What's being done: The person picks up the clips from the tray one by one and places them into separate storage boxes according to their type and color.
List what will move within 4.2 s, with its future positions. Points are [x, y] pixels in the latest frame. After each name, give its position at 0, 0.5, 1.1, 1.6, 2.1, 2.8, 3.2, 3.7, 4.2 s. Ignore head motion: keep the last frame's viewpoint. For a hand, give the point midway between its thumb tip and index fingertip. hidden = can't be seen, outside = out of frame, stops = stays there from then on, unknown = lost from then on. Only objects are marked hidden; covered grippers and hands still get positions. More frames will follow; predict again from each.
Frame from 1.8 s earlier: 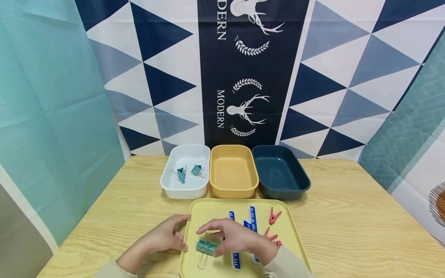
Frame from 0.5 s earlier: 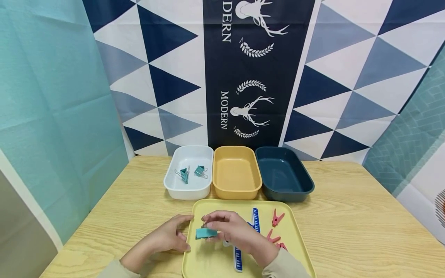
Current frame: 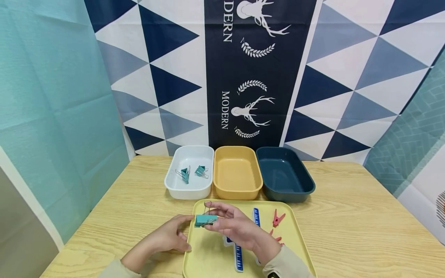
teal binder clip: [206, 220] [206, 214] [202, 206] [201, 200] [201, 190] [201, 181] [202, 178] [201, 175] [200, 174]
right hand: [215, 212] [216, 201] [215, 197] [215, 192] [215, 184] [214, 175] [214, 170] [213, 168] [211, 167]

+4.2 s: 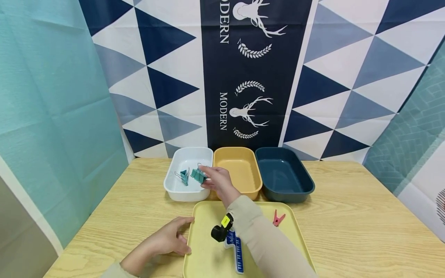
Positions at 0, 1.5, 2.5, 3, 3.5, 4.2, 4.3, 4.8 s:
teal binder clip: [199, 176] [196, 187] stops
right hand: [209, 169] [214, 173] [225, 194] [232, 207] [234, 222] [229, 238] [230, 240] [231, 242]

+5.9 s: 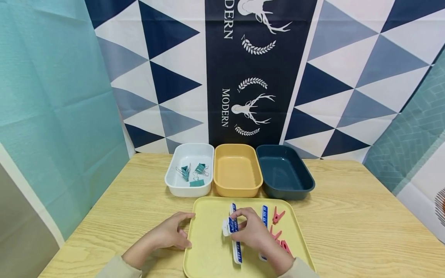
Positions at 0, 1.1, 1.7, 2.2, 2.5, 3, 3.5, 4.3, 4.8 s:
blue and white piano-pattern clip: [234, 229] [239, 215] [243, 205] [243, 198] [244, 196] [246, 188] [244, 182] [240, 175] [240, 171]
right hand: [237, 229] [243, 214] [249, 204] [249, 195] [249, 192] [252, 186] [249, 179] [245, 173] [246, 167]

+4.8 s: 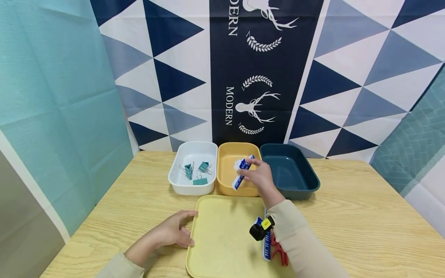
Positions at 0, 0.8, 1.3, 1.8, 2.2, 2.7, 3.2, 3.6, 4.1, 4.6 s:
blue and white piano-pattern clip: [243, 170] [243, 165] [241, 161] [234, 165] stops
right hand: [249, 166] [250, 162] [249, 157] [250, 159] [254, 159] [256, 159] [257, 164] [258, 168] [262, 176] [268, 187]

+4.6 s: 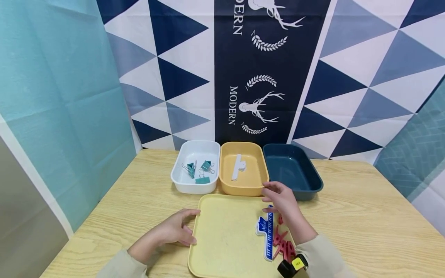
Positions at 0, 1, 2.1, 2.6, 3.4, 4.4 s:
blue and white piano-pattern clip: [268, 229] [268, 230] [264, 222] [266, 216] [267, 211] [265, 199]
right hand: [270, 187] [270, 211] [269, 218] [272, 212] [272, 208] [272, 196]

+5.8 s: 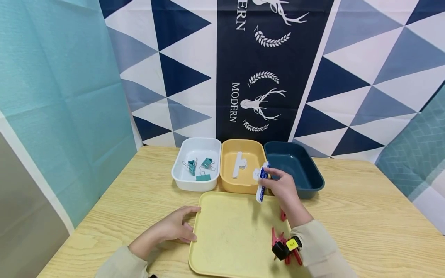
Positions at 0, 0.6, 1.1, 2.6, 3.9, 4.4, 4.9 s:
blue and white piano-pattern clip: [262, 178] [257, 174] [255, 169] [251, 163] [245, 172] stops
right hand: [269, 174] [265, 170] [263, 166] [258, 161] [263, 160] [264, 165] [264, 169]

